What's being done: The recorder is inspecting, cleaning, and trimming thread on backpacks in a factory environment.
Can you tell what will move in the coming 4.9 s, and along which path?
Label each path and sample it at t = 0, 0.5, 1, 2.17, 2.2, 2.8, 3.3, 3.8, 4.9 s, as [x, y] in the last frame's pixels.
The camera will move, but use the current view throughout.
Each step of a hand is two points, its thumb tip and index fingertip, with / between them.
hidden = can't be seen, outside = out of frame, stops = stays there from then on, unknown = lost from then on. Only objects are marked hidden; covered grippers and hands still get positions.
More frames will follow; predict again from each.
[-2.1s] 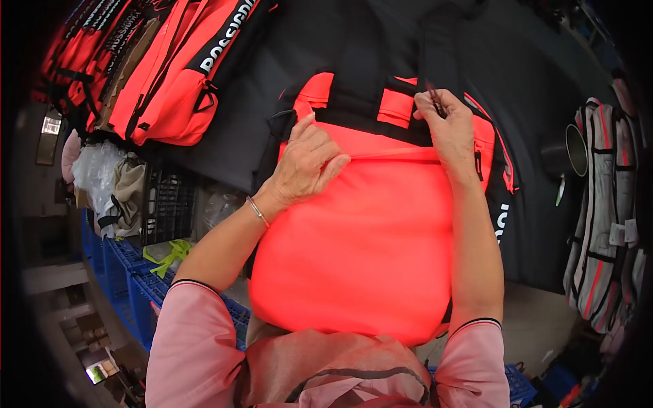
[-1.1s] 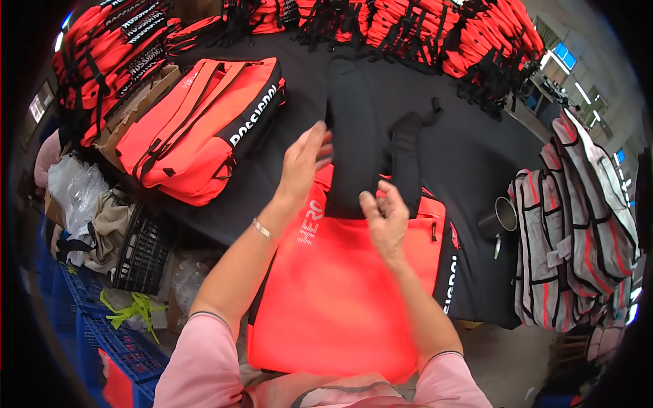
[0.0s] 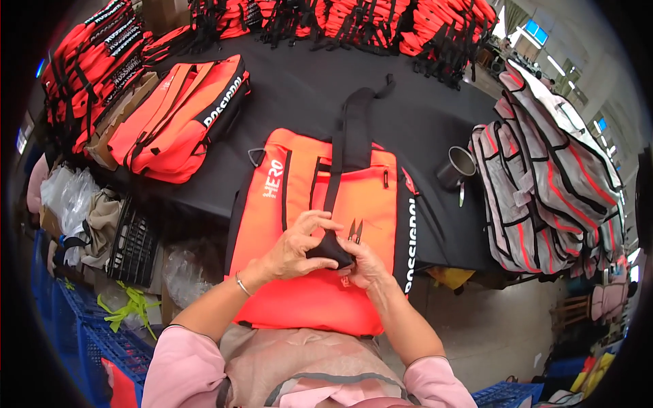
small black thread snips: [353, 237] [352, 244] [350, 251] [394, 251] [396, 248] [349, 304] [361, 255] [351, 252] [351, 293]
left hand: [333, 269]/[331, 252] [324, 250]/[320, 237] [324, 258]/[325, 246] [285, 273]/[300, 269] [277, 274]/[295, 269] [292, 260]/[294, 254] [322, 280]/[327, 279] [313, 293]/[312, 295] [315, 293]/[315, 290]
right hand: [342, 233]/[341, 244] [366, 237]/[362, 228] [346, 252]/[352, 246] [376, 252]/[384, 240] [382, 249]/[391, 233] [347, 306]/[347, 296] [344, 258]/[347, 258] [334, 256]/[341, 266] [350, 301]/[357, 287]

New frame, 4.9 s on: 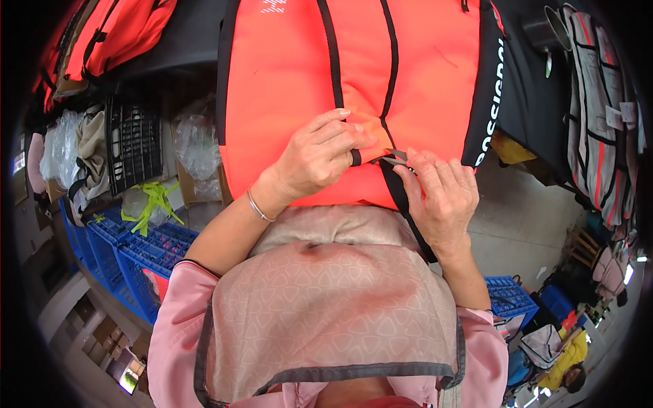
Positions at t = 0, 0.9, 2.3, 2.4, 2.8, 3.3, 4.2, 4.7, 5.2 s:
neon orange-red backpack with black trim: [352, 69] [361, 68] [357, 73] [357, 71] [357, 70] [356, 74] [358, 73] [360, 54] [360, 51]
small black thread snips: [404, 159] [405, 156] [419, 143] [429, 137] [426, 157] [400, 151] [405, 146] [460, 119] outside
left hand: [351, 155]/[351, 150] [344, 144]/[354, 144] [356, 158]/[369, 142] [357, 162]/[369, 144] [356, 161]/[367, 144] [345, 159]/[360, 150] [362, 164]/[371, 143] [329, 199]/[330, 176] [395, 41]/[397, 15]
right hand: [400, 171]/[414, 152] [397, 163]/[410, 150] [419, 137]/[403, 132] [436, 130]/[417, 124] [411, 160]/[425, 151] [385, 155]/[384, 145] [396, 152]/[413, 143] [436, 122]/[450, 99] outside

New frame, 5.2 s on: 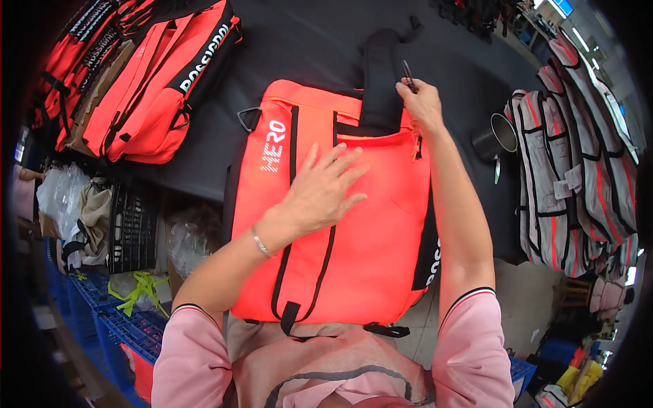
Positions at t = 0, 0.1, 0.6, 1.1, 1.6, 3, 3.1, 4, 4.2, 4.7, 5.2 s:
neon orange-red backpack with black trim: [335, 199] [332, 198] [334, 202] [336, 210] [344, 222] [333, 213] [333, 214] [342, 228] [352, 221] [363, 222] [345, 227]
small black thread snips: [409, 78] [402, 76] [415, 120] [416, 161] [415, 210] [390, 271] [385, 274] [382, 291] [415, 290] [378, 256] [413, 215]
left hand: [360, 197]/[363, 172] [354, 198]/[360, 168] [336, 90]/[326, 79] [398, 128]/[386, 90] [378, 255]/[385, 235] [349, 270]/[359, 259] [348, 273]/[358, 263] [335, 288]/[324, 282] [333, 260]/[328, 252] [338, 249]/[348, 232] [362, 278]/[365, 261]
right hand: [398, 84]/[402, 85] [393, 81]/[401, 83] [399, 114]/[400, 131] [464, 175]/[471, 151] [399, 209]/[395, 214] [378, 274]/[385, 269] [376, 278]/[383, 273] [367, 292]/[369, 284] [394, 279]/[395, 279] [363, 251]/[362, 253] [389, 209]/[389, 217]

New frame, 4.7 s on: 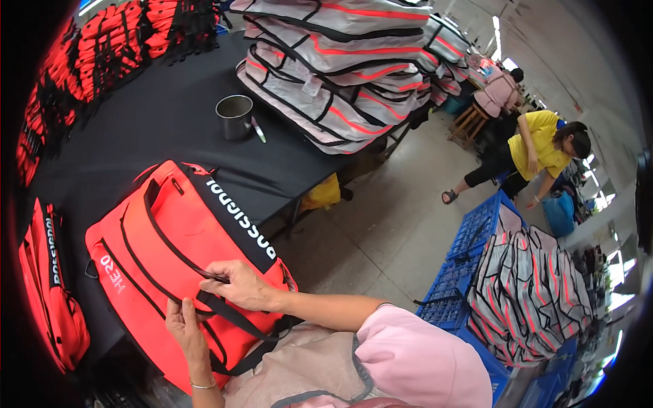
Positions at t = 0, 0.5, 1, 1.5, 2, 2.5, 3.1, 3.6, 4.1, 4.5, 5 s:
neon orange-red backpack with black trim: [184, 267] [173, 281] [175, 284] [173, 283] [172, 285] [174, 285] [169, 287] [174, 285] [176, 285] [176, 285] [171, 285]
small black thread snips: [215, 277] [194, 233] [204, 261] [229, 285] [224, 290] [233, 281] [217, 274] [230, 277] [240, 294] [243, 304] [248, 316]
left hand: [188, 298]/[186, 283] [219, 301]/[211, 289] [214, 315]/[208, 304] [217, 317]/[209, 307] [215, 320]/[211, 308] [216, 323]/[214, 312] [221, 315]/[206, 313] [220, 322]/[213, 324] [222, 317]/[216, 313] [219, 315]/[213, 320] [194, 294]/[202, 314]
right hand: [200, 285]/[205, 286] [177, 246]/[185, 249] [192, 274]/[201, 276] [226, 291]/[229, 280] [225, 296]/[225, 283] [221, 287]/[226, 279] [206, 286]/[213, 283] [219, 285]/[221, 276] [244, 300]/[236, 288] [245, 313]/[237, 300] [241, 329]/[231, 307]

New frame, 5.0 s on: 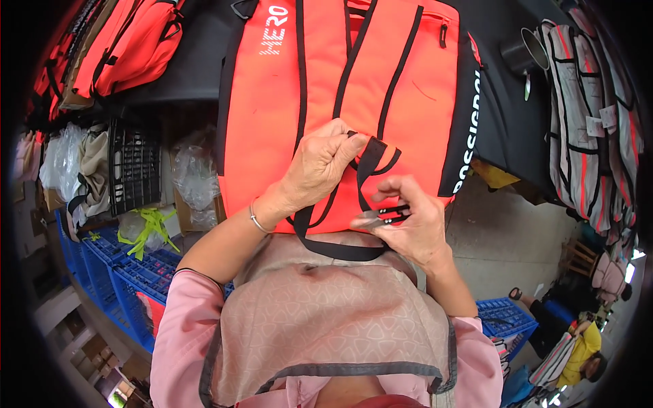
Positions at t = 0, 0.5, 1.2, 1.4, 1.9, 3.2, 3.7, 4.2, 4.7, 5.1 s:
small black thread snips: [386, 215] [413, 157] [402, 119] [391, 121] [392, 201] [424, 201] [415, 196] [453, 189] [432, 197] [422, 179]
left hand: [362, 140]/[339, 160] [367, 135]/[348, 154] [378, 160]/[366, 174] [377, 166]/[354, 179] [376, 156]/[379, 167] [402, 172]/[405, 188] [399, 175]/[399, 192] [399, 175]/[390, 199] [396, 188]/[375, 210] [388, 191]/[367, 209]
right hand: [362, 215]/[381, 190] [383, 168]/[408, 141] [385, 122]/[391, 118] [376, 122]/[381, 118] [396, 193]/[383, 175] [419, 210]/[433, 200] [419, 205]/[430, 193] [451, 199]/[453, 187] [415, 196]/[420, 180] [412, 180]/[412, 167]

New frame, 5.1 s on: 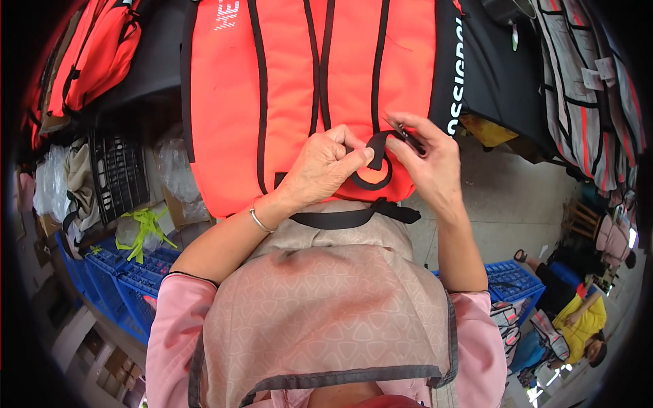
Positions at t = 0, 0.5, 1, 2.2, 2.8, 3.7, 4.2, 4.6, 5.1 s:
small black thread snips: [407, 138] [387, 170] [378, 170] [377, 169] [374, 172] [373, 167] [393, 170] [406, 206] [388, 186]
left hand: [370, 154]/[349, 176] [367, 154]/[341, 177] [371, 160]/[340, 180] [365, 158]/[348, 175] [371, 163]/[360, 167] [367, 156]/[358, 162] [366, 154]/[359, 161] [366, 153]/[358, 160] [372, 154]/[358, 175]
right hand: [395, 140]/[394, 126] [400, 175]/[404, 164] [403, 173]/[400, 171] [396, 176]/[391, 161] [393, 178]/[392, 165] [393, 171]/[390, 162] [389, 188]/[390, 156] [392, 217]/[397, 185] [383, 191]/[397, 188]

